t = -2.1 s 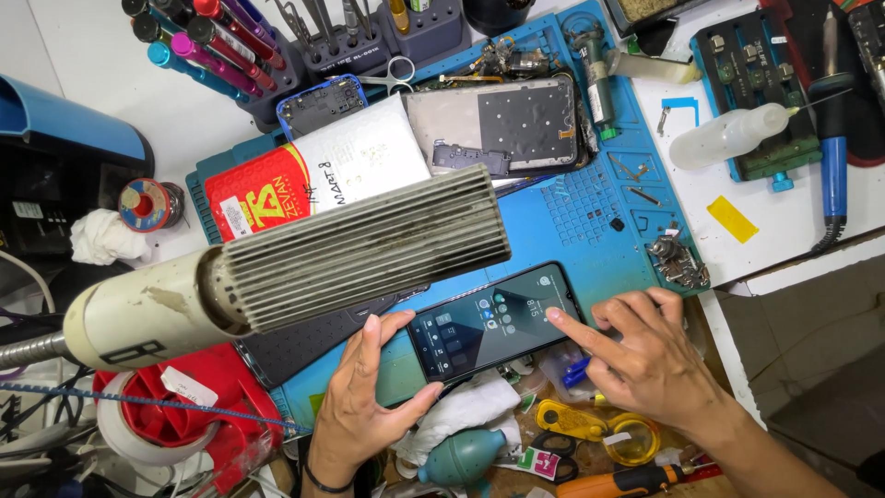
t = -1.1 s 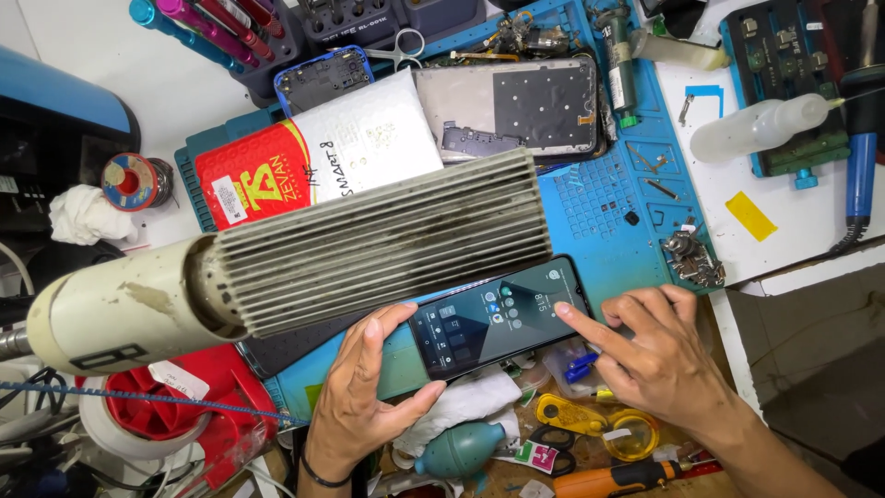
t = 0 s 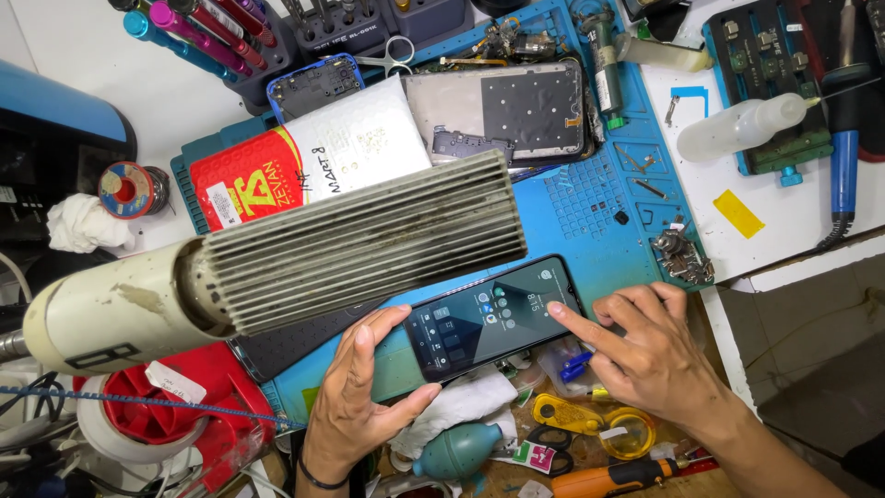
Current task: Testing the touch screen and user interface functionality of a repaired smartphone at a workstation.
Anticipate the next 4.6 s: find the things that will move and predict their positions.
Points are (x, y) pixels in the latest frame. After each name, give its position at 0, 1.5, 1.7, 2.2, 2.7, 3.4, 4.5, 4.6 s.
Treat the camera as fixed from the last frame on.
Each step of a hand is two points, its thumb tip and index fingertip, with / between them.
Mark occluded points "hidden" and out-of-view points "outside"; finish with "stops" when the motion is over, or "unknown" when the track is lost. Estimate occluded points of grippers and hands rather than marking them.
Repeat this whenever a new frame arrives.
right hand: (603, 335)/(558, 307) (602, 337)/(556, 307) (599, 337)/(557, 308) (600, 336)/(555, 308) (602, 333)/(554, 307) (600, 333)/(553, 307) (575, 345)/(530, 328) (565, 349)/(527, 327)

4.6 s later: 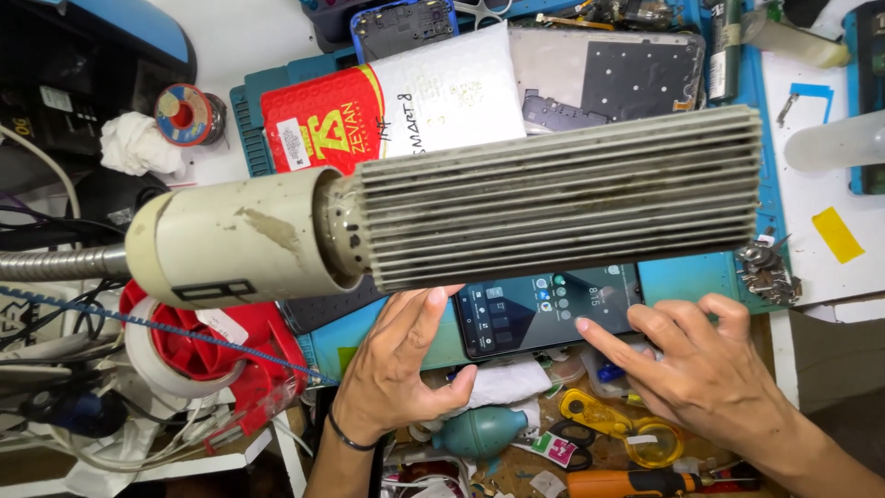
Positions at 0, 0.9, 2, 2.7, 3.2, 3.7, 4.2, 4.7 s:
left hand: (474, 361)/(437, 294) (423, 346)/(421, 296) (483, 365)/(432, 297) stops
right hand: (622, 352)/(587, 323) (601, 345)/(539, 336) (586, 350)/(560, 279) (587, 348)/(559, 278) (651, 335)/(618, 303) (619, 319)/(586, 284) (617, 314)/(586, 280) (632, 304)/(599, 268)

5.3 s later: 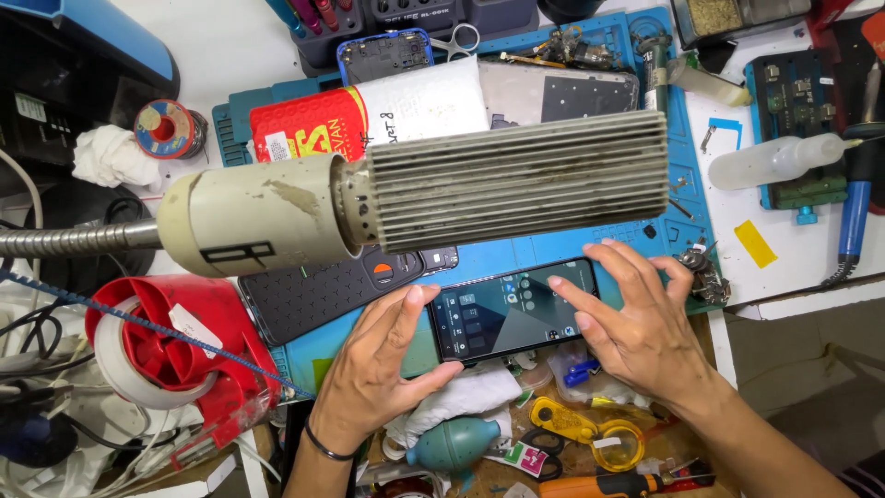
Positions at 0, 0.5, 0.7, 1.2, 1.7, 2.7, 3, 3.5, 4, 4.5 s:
left hand: (460, 364)/(415, 292) (460, 363)/(415, 292) (462, 364)/(415, 292) (462, 365)/(415, 293) (462, 365)/(417, 298) (463, 363)/(416, 312) (462, 362)/(414, 312) (462, 364)/(414, 315) (461, 362)/(418, 298) (461, 362)/(421, 297)
right hand: (583, 312)/(555, 283) (595, 316)/(567, 285) (589, 303)/(560, 273) (587, 316)/(559, 285) (605, 329)/(580, 293) (582, 325)/(579, 294) stops

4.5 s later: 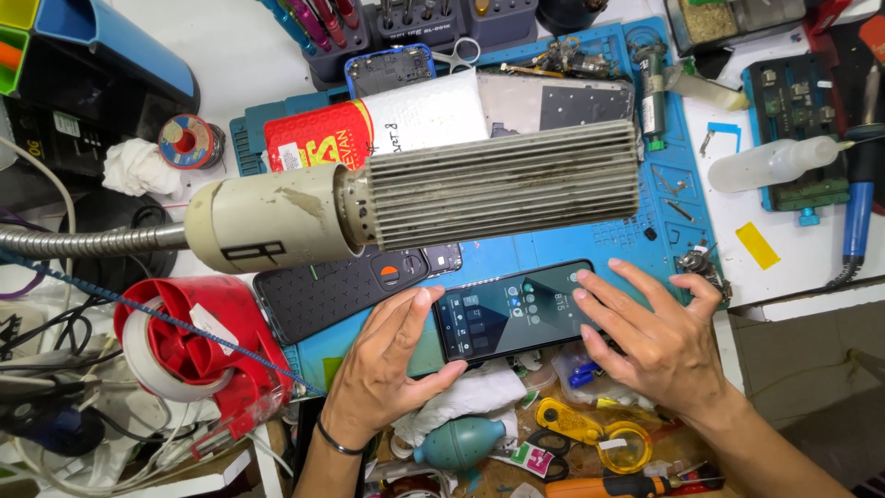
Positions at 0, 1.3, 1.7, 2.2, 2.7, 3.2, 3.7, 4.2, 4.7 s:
left hand: (465, 360)/(423, 296) (457, 360)/(410, 295) (458, 363)/(414, 303) (455, 360)/(416, 315) (439, 354)/(401, 311) (442, 350)/(401, 309) (442, 351)/(405, 306) stops
right hand: (584, 320)/(576, 294) (565, 341)/(570, 295) stops

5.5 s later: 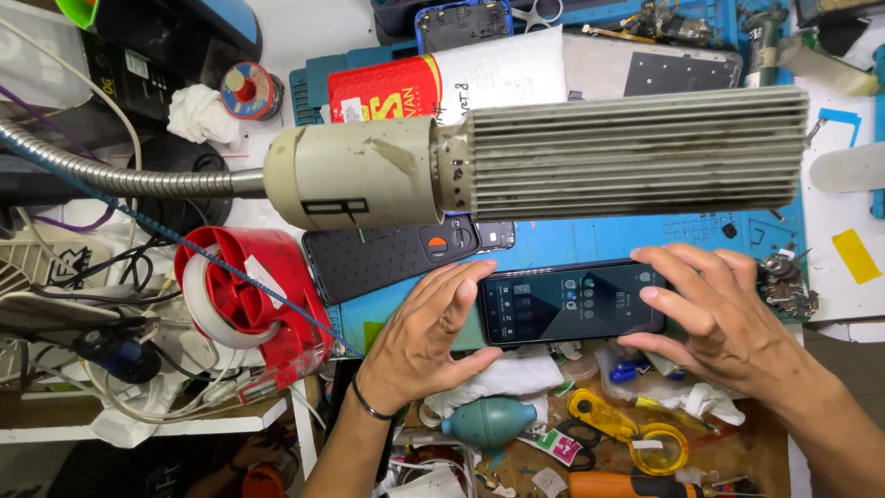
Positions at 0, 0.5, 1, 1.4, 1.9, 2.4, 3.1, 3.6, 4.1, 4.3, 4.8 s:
black touchscreen smartphone: (571, 302) (571, 302) (571, 302) (571, 302) (571, 302) (571, 302) (571, 302) (571, 290) (578, 303) (579, 317) (641, 383)
left hand: (506, 345)/(468, 295) (503, 341)/(470, 293) (503, 339)/(469, 286) (504, 341)/(470, 279) (508, 344)/(482, 277) (512, 344)/(492, 273) (502, 338)/(519, 231) (501, 339)/(516, 237) (514, 357)/(516, 268) (514, 367)/(513, 287) (603, 463)/(574, 351)
right hand: (624, 344)/(648, 301) (625, 345)/(649, 299) (625, 345)/(631, 278) (627, 346)/(629, 276) (619, 343)/(659, 270) (603, 394)/(595, 371) (568, 356)/(550, 324) (587, 363)/(555, 331) (585, 359)/(555, 332) (579, 349)/(561, 340) (697, 371)/(630, 347)

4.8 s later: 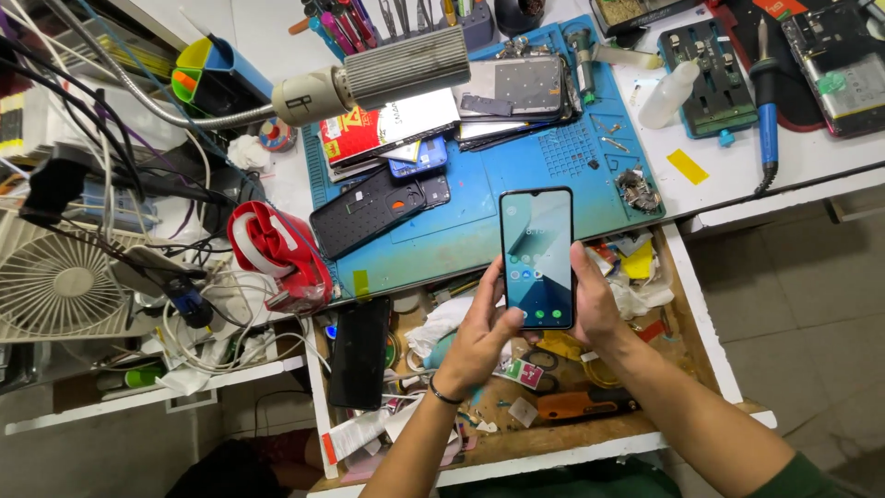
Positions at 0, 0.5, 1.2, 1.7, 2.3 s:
black touchscreen smartphone: (538, 259) (522, 263) stops
left hand: (516, 312)/(499, 257) (487, 300)/(484, 254) (496, 308)/(479, 256) (489, 312)/(479, 257) (502, 327)/(487, 254)
right hand: (574, 245)/(531, 240) (556, 239)/(514, 248) (556, 238)/(509, 261) (562, 245)/(508, 281) (565, 252)/(514, 283)

